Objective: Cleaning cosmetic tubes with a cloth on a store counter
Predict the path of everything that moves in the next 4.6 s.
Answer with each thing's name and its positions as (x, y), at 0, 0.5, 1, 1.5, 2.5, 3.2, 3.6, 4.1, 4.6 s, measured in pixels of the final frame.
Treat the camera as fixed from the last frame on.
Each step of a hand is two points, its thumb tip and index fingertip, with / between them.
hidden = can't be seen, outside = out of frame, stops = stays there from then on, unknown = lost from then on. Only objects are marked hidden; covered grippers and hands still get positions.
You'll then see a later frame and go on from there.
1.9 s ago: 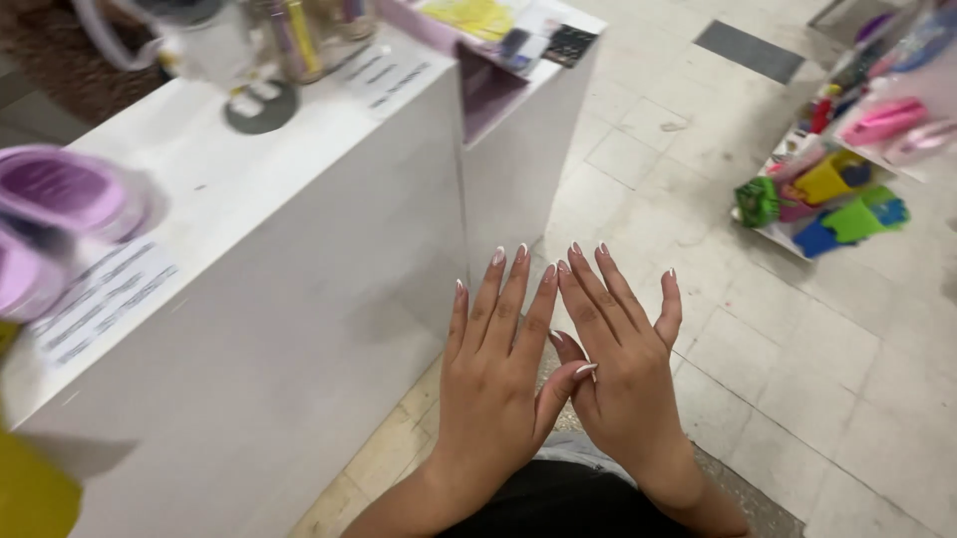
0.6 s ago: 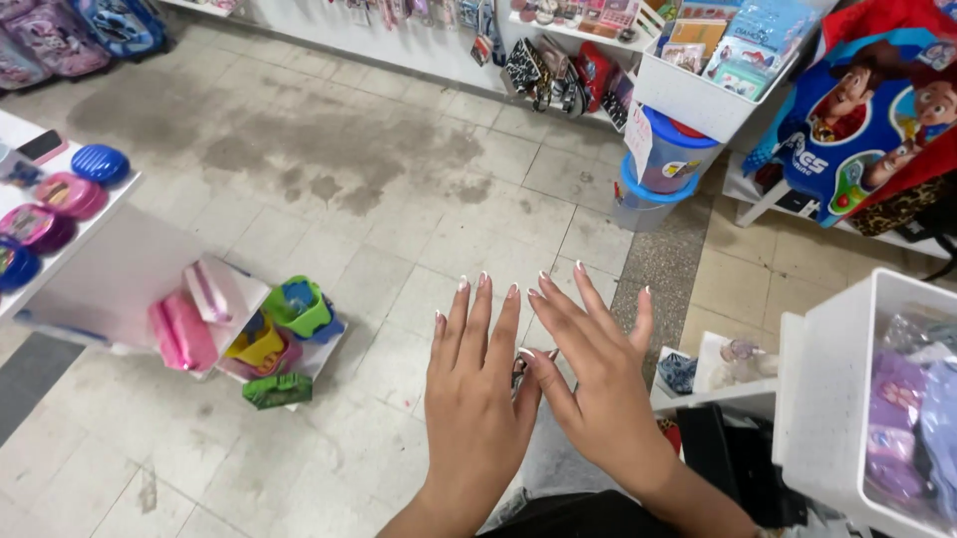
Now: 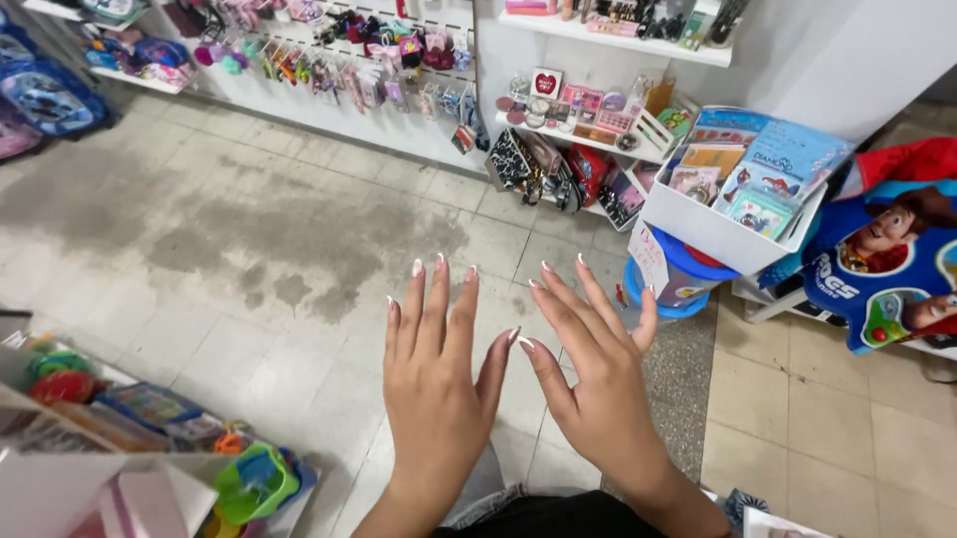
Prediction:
pink lip gloss tube with clear cap: hidden hidden outside outside outside (660, 86) (644, 276) outside hidden
left hand: (506, 332)/(474, 276) (487, 9)/outside outside outside outside outside/(688, 33) (699, 230)/(655, 251) outside unknown
right hand: (529, 343)/(528, 293) (534, 30)/(536, 11) outside outside outside (665, 24)/outside (666, 209)/(694, 200) outside unknown

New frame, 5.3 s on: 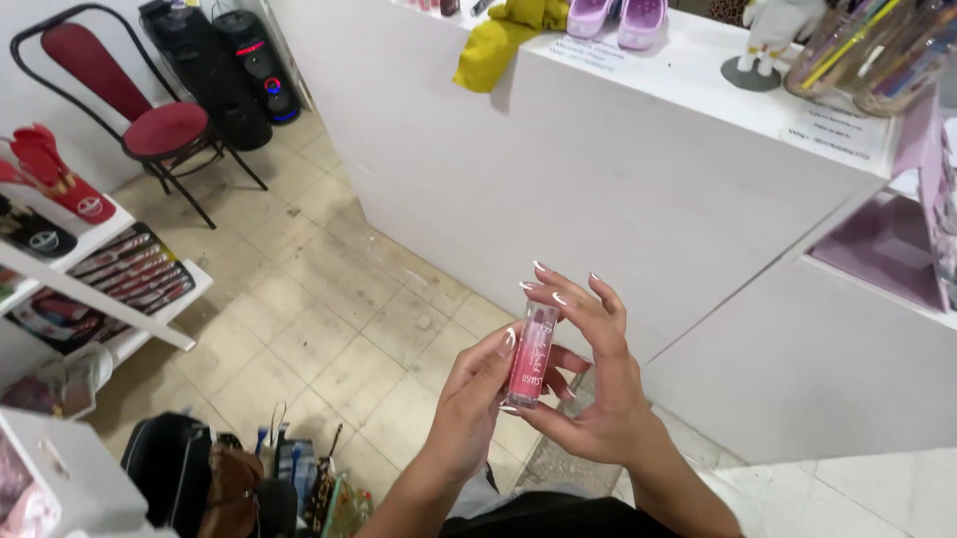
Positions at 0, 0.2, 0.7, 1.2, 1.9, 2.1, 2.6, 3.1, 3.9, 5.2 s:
pink lip gloss tube with clear cap: (531, 356) (480, 211) (442, 10) outside outside outside outside outside outside outside
yellow cleaning cloth: (501, 40) (501, 40) (501, 40) (501, 40) (452, 13) (438, 36) (403, 53) (379, 39) (383, 37) (376, 33)
left hand: (512, 341)/(563, 325) (472, 212)/(504, 210) (433, 8)/(450, 11) outside outside outside outside outside outside outside
right hand: (509, 398)/(559, 306) (466, 251)/(495, 171) (484, 32)/outside outside outside (448, 21)/(473, 3) (344, 1)/outside outside outside outside

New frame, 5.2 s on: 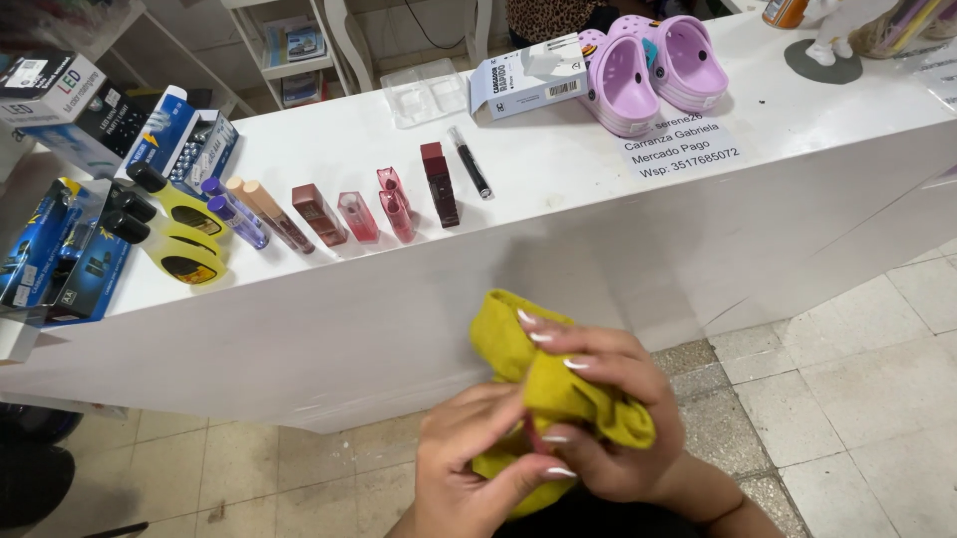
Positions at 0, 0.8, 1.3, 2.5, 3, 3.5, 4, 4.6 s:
pink lip gloss tube with clear cap: (535, 430) (582, 426) (584, 438) hidden (558, 420) (567, 409) (586, 421) (575, 409)
yellow cleaning cloth: (553, 389) (598, 396) (605, 400) (578, 388) (580, 398) (587, 413) (614, 408) (608, 403)
left hand: (562, 467)/(553, 386) (590, 473)/(579, 387) (596, 484)/(596, 417) (564, 429)/(566, 394) (553, 430)/(563, 393) (576, 443)/(565, 382) (595, 468)/(588, 390) (578, 445)/(570, 390)
right hand: (562, 432)/(582, 365) (647, 402)/(642, 368) (623, 396)/(629, 373) (585, 453)/(590, 381) (590, 448)/(597, 365) (595, 392)/(587, 359) (623, 410)/(617, 384) (614, 385)/(603, 353)

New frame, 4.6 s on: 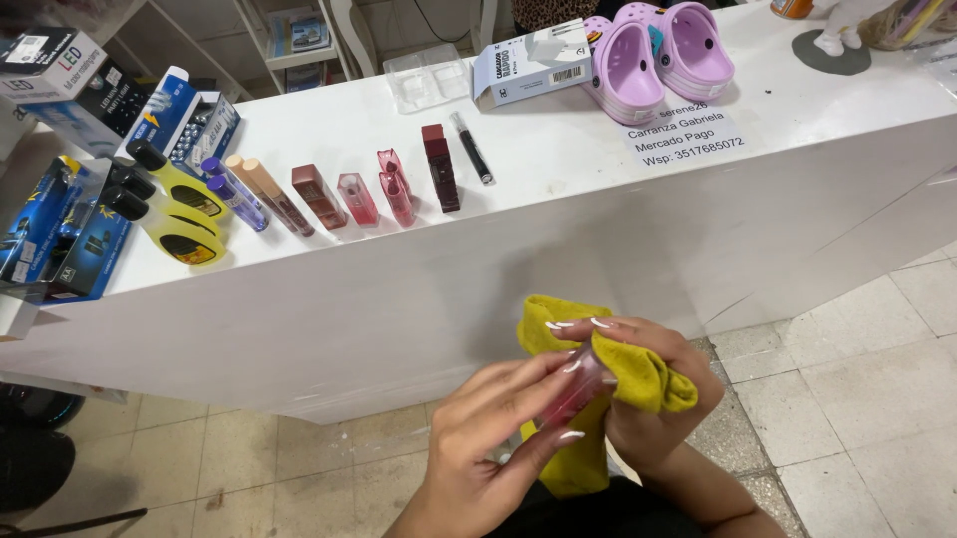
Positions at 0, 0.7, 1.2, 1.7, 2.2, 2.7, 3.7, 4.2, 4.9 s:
pink lip gloss tube with clear cap: (573, 389) (544, 380) (537, 356) (537, 369) (537, 374) (563, 404) (476, 376) (495, 407) (519, 447)
yellow cleaning cloth: (606, 386) (574, 366) (566, 401) (566, 381) (575, 383) (567, 431) (550, 394) (580, 403) (530, 412)
left hand: (575, 426)/(568, 369) (558, 423)/(507, 354) (536, 389)/(511, 348) (523, 403)/(493, 340) (510, 415)/(467, 349) (526, 433)/(546, 381) (460, 398)/(455, 328) (559, 435)/(578, 410) (516, 421)/(513, 360)
right hand: (612, 365)/(602, 335) (597, 372)/(590, 324) (603, 325)/(612, 314) (566, 366)/(569, 352) (581, 379)/(578, 349) (644, 388)/(598, 364) (515, 441)/(490, 421) (617, 416)/(615, 408) (568, 499)/(545, 399)

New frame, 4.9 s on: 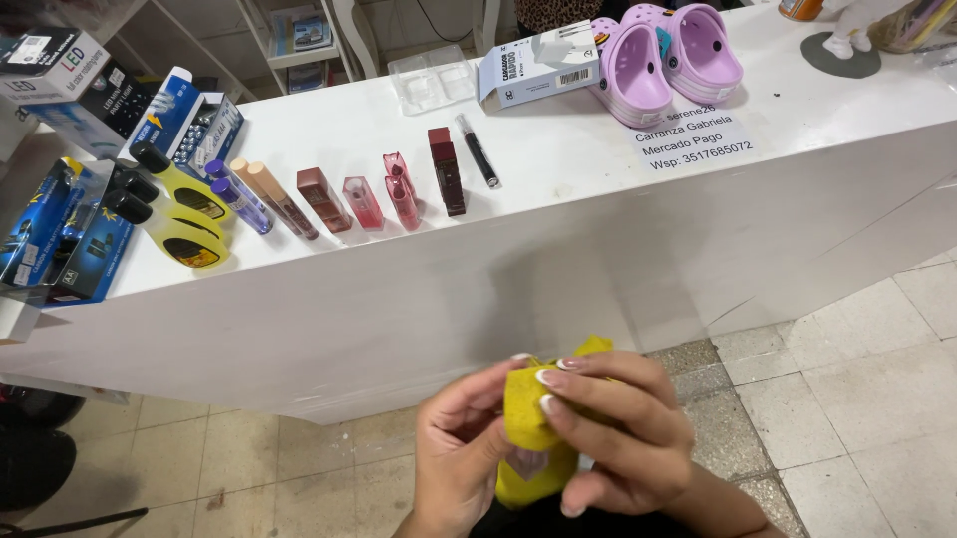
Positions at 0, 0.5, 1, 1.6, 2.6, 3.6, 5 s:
pink lip gloss tube with clear cap: (523, 453) (524, 418) (488, 382) (549, 466) (486, 392) (498, 391) (562, 402)
yellow cleaning cloth: (535, 418) (532, 400) (520, 413) (545, 424) (531, 439) (536, 477) (579, 433)
left hand: (521, 427)/(517, 365) (531, 439)/(515, 363) (506, 465)/(473, 314) outside/(560, 359) (476, 405)/(518, 363) (492, 401)/(501, 324) (559, 438)/(555, 342)
right hand: (574, 508)/(551, 406) (569, 417)/(557, 384) (539, 458)/(531, 435) (584, 448)/(556, 415) (558, 413)/(544, 402) (542, 455)/(528, 457) (591, 420)/(651, 386)

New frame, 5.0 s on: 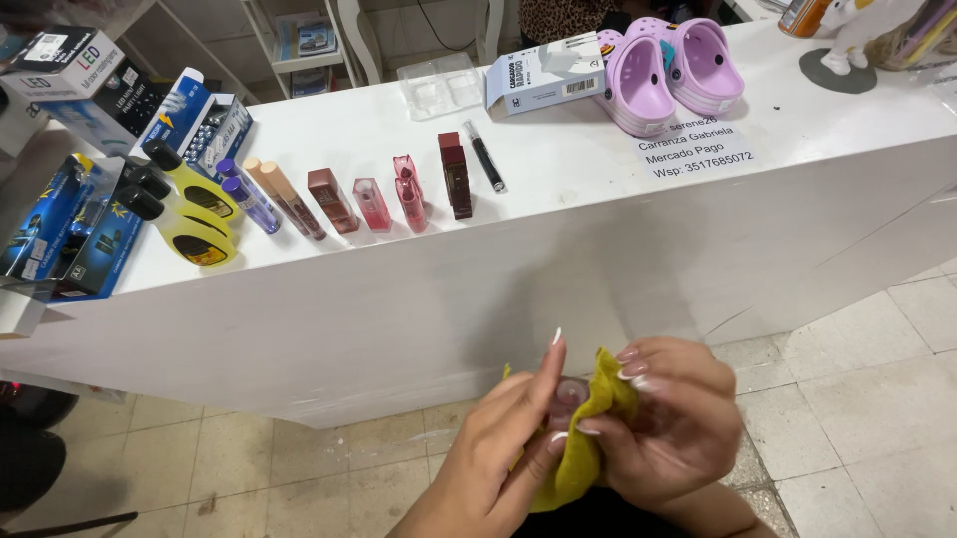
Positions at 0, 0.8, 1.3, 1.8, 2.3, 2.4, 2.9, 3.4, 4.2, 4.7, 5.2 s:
pink lip gloss tube with clear cap: (567, 403) (558, 407) (553, 401) (548, 395) (522, 404) (524, 407) (538, 424) (547, 384) (537, 378) (570, 377) (585, 382)
yellow cleaning cloth: (583, 433) (562, 452) (564, 454) (552, 455) (546, 443) (539, 426) (541, 435) (553, 423) (533, 415) (575, 399) (561, 378)
left hand: (564, 439)/(561, 344) (576, 430)/(563, 358) (536, 400)/(560, 350) (539, 424)/(542, 365) (527, 422)/(524, 354) (516, 424)/(522, 350) (561, 436)/(557, 382) (535, 413)/(544, 365) (540, 404)/(523, 362) (556, 431)/(558, 354) (561, 409)/(571, 369)
right hand: (595, 421)/(654, 388) (597, 426)/(582, 387) (560, 410)/(572, 387) (574, 417)/(581, 398) (551, 451)/(557, 383) (532, 490)/(551, 386) (555, 461)/(552, 400) (523, 443)/(588, 384) (527, 435)/(561, 378) (544, 426)/(561, 409) (562, 405)/(630, 371)

